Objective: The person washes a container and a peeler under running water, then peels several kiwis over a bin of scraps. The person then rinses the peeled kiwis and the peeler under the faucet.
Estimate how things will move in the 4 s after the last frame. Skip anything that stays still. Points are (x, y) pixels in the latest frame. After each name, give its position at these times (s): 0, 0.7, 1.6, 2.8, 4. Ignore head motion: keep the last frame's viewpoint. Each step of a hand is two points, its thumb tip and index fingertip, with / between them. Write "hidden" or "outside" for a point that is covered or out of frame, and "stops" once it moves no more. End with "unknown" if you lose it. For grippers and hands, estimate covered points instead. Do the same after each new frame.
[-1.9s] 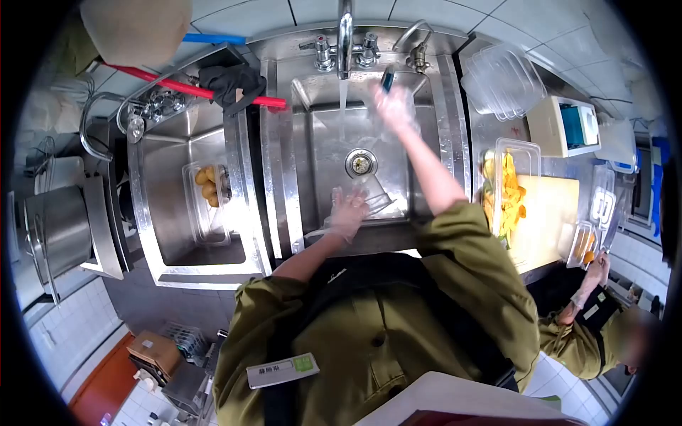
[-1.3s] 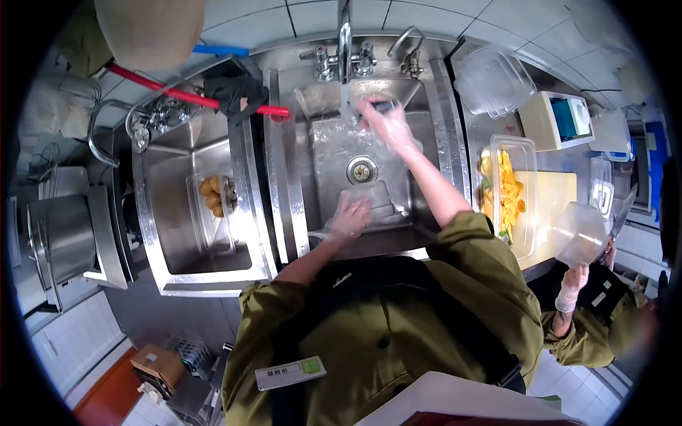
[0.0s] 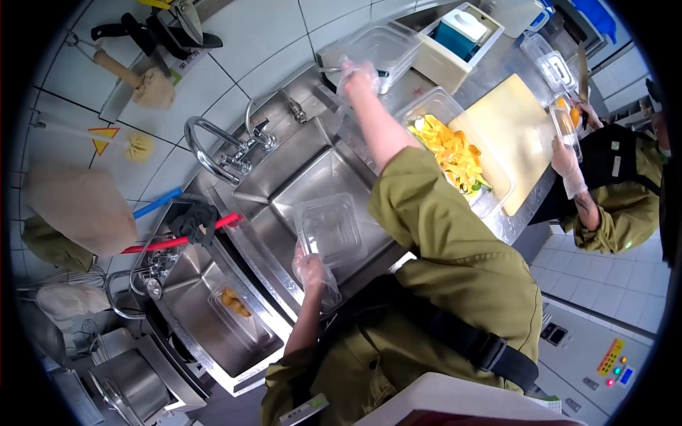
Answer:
metal Y-peeler with dark handle: (355, 70) (422, 81) (339, 223) (348, 251) (403, 235)
small clear plastic container: (330, 229) (331, 110) hidden hidden (333, 102)
large clear plastic tub: (234, 314) (234, 314) (234, 314) (218, 336) (332, 229)
left hand: (311, 255)/(302, 238) (320, 131)/(317, 128) (273, 242)/(274, 239) (195, 361)/(193, 362) (352, 243)/(346, 235)
right hand: (366, 61)/(360, 61) (443, 62)/(425, 67) (343, 220)/(338, 213) (344, 266)/(346, 265) (404, 244)/(401, 241)

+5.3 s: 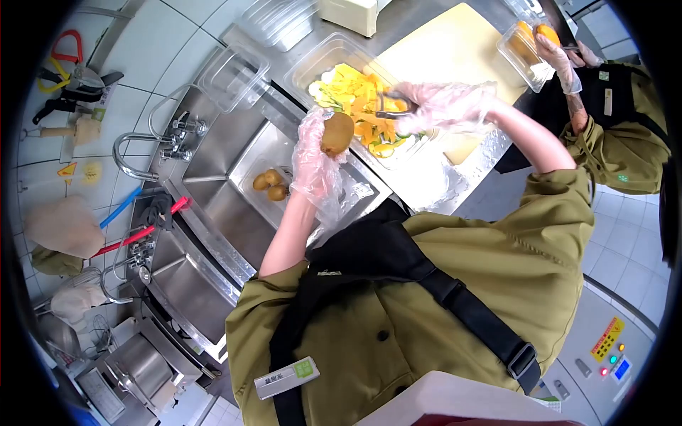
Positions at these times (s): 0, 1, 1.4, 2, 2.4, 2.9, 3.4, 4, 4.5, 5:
metal Y-peeler with dark handle: (405, 106) (422, 108) (421, 108) (413, 93) (411, 99) (410, 107) (392, 111) (402, 107) stops
kiwi: (337, 134) (344, 137) (342, 138) (338, 135) (330, 135) (328, 115) (336, 116) (338, 132) (343, 123) (341, 128)
left hand: (314, 121)/(320, 113) (325, 120)/(330, 111) (328, 122)/(333, 111) (322, 115)/(333, 112) (317, 117)/(326, 109) (299, 98)/(329, 100) (316, 96)/(335, 97) (324, 119)/(334, 112) (323, 116)/(341, 109) (312, 120)/(342, 120)
right hand: (394, 117)/(398, 108) (393, 105)/(409, 105) (403, 109)/(399, 100) (384, 81)/(380, 92) (385, 93)/(383, 90) (385, 100)/(397, 104) (378, 106)/(377, 101) (386, 95)/(391, 96) (392, 97)/(388, 91) (388, 97)/(381, 92)

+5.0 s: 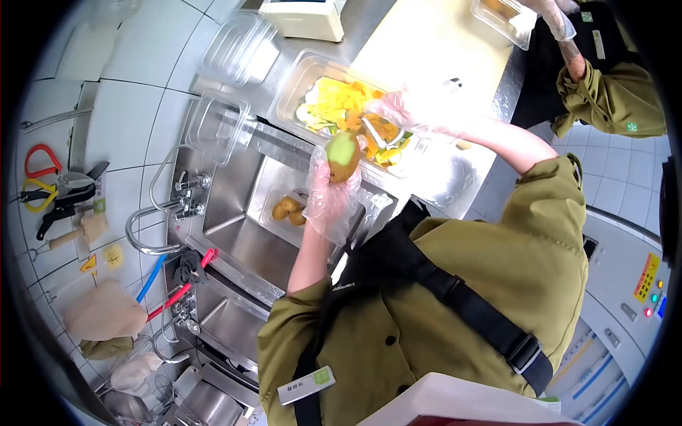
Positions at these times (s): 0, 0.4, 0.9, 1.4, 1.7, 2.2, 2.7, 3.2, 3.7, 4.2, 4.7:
metal Y-peeler with dark handle: (403, 119) (387, 130) (381, 130) (417, 113) (403, 119) (393, 124) (379, 131) (386, 125) (395, 127) (407, 122) (402, 122)
kiwi: (342, 157) (343, 158) (335, 147) (331, 152) (339, 161) (338, 162) (339, 150) (342, 158) (337, 145) (321, 155) (322, 148)
left hand: (310, 159)/(340, 146) (333, 153)/(338, 139) (308, 146)/(331, 135) (297, 153)/(330, 139) (313, 155)/(333, 138) (331, 167)/(331, 137) (306, 143)/(335, 135) (308, 146)/(334, 145) (309, 146)/(330, 133) (295, 155)/(321, 140) (299, 149)/(322, 137)
right hand: (380, 116)/(372, 110) (374, 126)/(370, 118) (372, 131)/(365, 117) (395, 114)/(391, 112) (379, 119)/(370, 117) (366, 119)/(375, 119) (383, 123)/(374, 111) (374, 123)/(369, 112) (377, 118)/(384, 120) (388, 114)/(391, 117) (380, 124)/(386, 119)

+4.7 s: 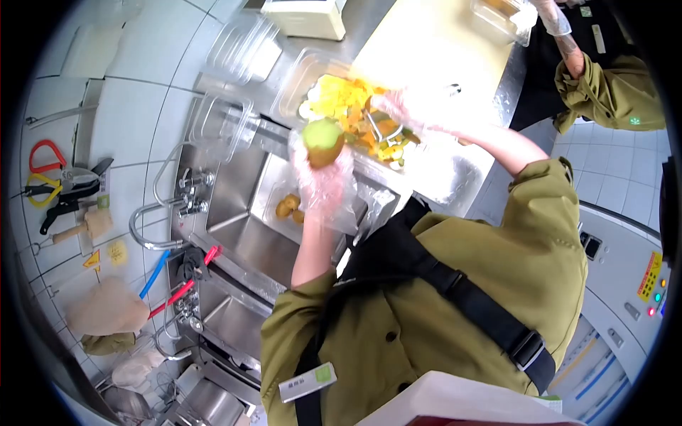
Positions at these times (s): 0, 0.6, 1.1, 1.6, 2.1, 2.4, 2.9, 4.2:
metal Y-peeler with dark handle: (403, 117) (409, 123) (387, 132) (392, 124) (390, 124) (392, 124) (386, 120) (397, 115)
kiwi: (323, 143) (326, 147) (341, 146) (345, 143) (341, 143) (341, 150) (337, 130) (341, 144)
left hand: (300, 143)/(324, 132) (332, 153)/(312, 132) (321, 152)/(331, 130) (335, 145)/(337, 128) (318, 150)/(335, 129) (313, 157)/(335, 135) (335, 133)/(329, 118) (332, 149)/(331, 132)
right hand: (381, 120)/(387, 115) (383, 115)/(391, 118) (376, 121)/(381, 119) (378, 109)/(386, 115) (379, 111)/(392, 112) (381, 111)/(377, 110) stops

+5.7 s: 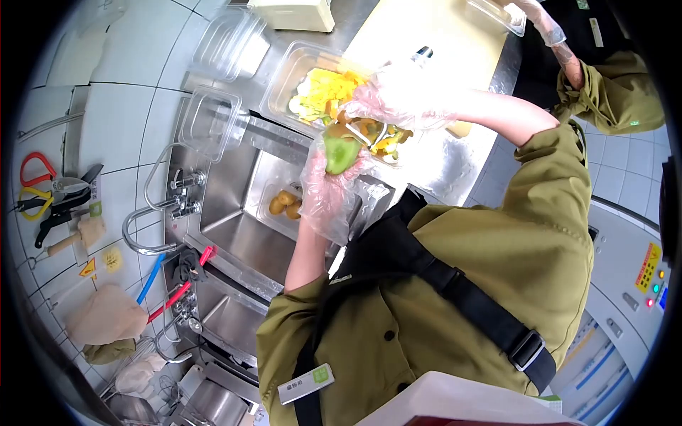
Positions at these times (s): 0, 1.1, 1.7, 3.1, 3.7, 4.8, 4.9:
metal Y-peeler with dark handle: (382, 112) (379, 108) (394, 81) (428, 93) (373, 108) (404, 111) (389, 113)
kiwi: (342, 149) (350, 146) (340, 157) (331, 160) (328, 146) (320, 141) (322, 141)
left hand: (319, 150)/(333, 136) (329, 142)/(336, 127) (310, 139)/(326, 128) (320, 158)/(317, 138) (324, 139)/(315, 126) (300, 140)/(295, 128) (304, 140)/(297, 128)
right hand: (360, 111)/(372, 103) (367, 115)/(373, 102) (372, 88)/(373, 88) (397, 97)/(405, 90) (358, 122)/(357, 112) (386, 116)/(386, 116) (376, 124)/(376, 126)

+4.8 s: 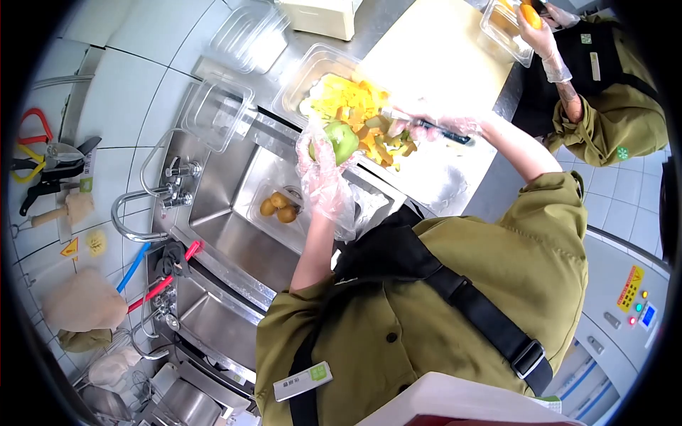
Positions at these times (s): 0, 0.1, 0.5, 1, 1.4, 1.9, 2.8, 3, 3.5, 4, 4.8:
metal Y-peeler with dark handle: (421, 124) (408, 124) (385, 117) (403, 123) (399, 136) (406, 136) (400, 103) (384, 123) (385, 106) (390, 103) (392, 90)
kiwi: (337, 143) (339, 142) (344, 141) (335, 150) (375, 162) (390, 163) (355, 163) (349, 150) (350, 146) (364, 151) (356, 145)
left hand: (319, 139)/(313, 127) (323, 139)/(315, 127) (350, 145)/(331, 128) (330, 155)/(323, 136) (392, 180)/(376, 140) (405, 186)/(386, 139) (368, 183)/(360, 145) (361, 171)/(344, 132) (363, 168)/(360, 143) (373, 173)/(369, 136) (371, 167)/(358, 126)
right hand: (405, 127)/(402, 127) (396, 132)/(394, 135) (370, 136)/(369, 133) (392, 136)/(388, 125) (386, 141)/(378, 133) (400, 133)/(407, 124) (394, 100)/(395, 94) (379, 113)/(383, 106) (378, 100)/(384, 93) (388, 94)/(386, 86) (385, 100)/(381, 86)

